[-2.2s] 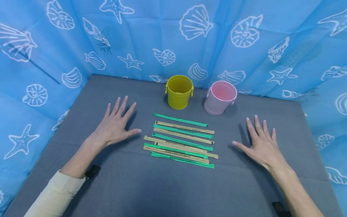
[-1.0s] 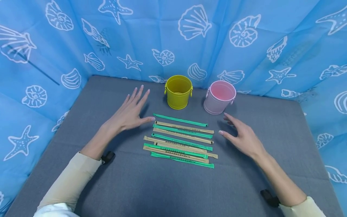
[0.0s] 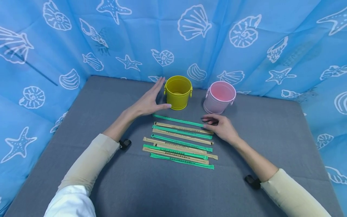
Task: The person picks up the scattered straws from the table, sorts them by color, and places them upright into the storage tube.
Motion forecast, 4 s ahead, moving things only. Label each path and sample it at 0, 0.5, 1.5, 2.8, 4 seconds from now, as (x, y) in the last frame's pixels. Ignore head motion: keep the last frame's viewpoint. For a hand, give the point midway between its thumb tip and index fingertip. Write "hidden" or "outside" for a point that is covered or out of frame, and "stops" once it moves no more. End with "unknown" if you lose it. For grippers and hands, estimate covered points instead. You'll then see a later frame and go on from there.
green wrapped straw: (180, 121) (180, 121) (183, 119) (206, 87) (192, 86)
left hand: (172, 91) (177, 85) stops
right hand: (206, 122) (200, 124) (205, 122) (230, 84) (202, 79)

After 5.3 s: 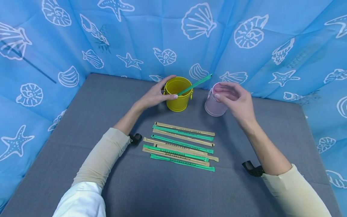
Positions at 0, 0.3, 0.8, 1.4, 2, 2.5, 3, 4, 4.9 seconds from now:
green wrapped straw: (183, 133) (183, 133) (183, 133) (183, 133) (182, 133) (182, 134) (186, 122) (206, 101) (202, 87)
right hand: (220, 90) (221, 100) (219, 116) (213, 132) (207, 137) (207, 138) (212, 130) (232, 97) (221, 82)

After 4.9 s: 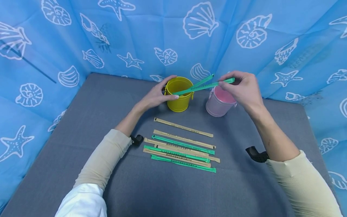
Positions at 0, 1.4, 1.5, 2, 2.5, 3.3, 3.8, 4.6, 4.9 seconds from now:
green wrapped straw: (204, 87) (197, 84) stops
right hand: (223, 82) (216, 90) (217, 93) (218, 113) (215, 132) (207, 148) (204, 149) (204, 149) (206, 146)

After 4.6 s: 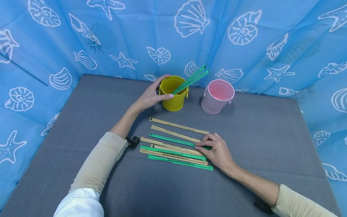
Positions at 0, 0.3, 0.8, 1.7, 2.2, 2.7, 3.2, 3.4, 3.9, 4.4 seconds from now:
green wrapped straw: (181, 142) (182, 139) (190, 124) (208, 88) (198, 86) (193, 82) stops
right hand: (199, 147) (202, 144) (210, 131) (231, 89) (215, 84) (207, 76) (203, 76) (206, 78) (217, 91) (215, 111)

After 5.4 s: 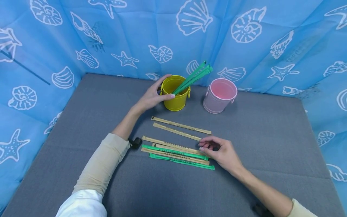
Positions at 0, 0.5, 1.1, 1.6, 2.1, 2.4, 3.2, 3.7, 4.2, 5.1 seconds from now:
green wrapped straw: (175, 152) (175, 152) (174, 153) (174, 155) (181, 145) (190, 135) (206, 98) (205, 89) (197, 85) (192, 81)
right hand: (203, 146) (198, 156) (193, 159) (194, 160) (202, 148) (212, 135) (228, 100) (222, 89) (209, 82) (200, 76)

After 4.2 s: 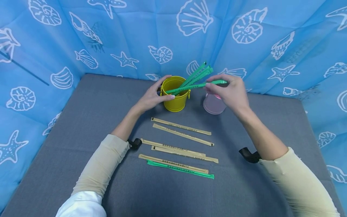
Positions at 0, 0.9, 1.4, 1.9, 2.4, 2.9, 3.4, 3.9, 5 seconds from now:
green wrapped straw: (197, 86) (192, 81) stops
right hand: (210, 83) (200, 77) (206, 82) (211, 102) (212, 125) (208, 147) (204, 164) (202, 172) (203, 170)

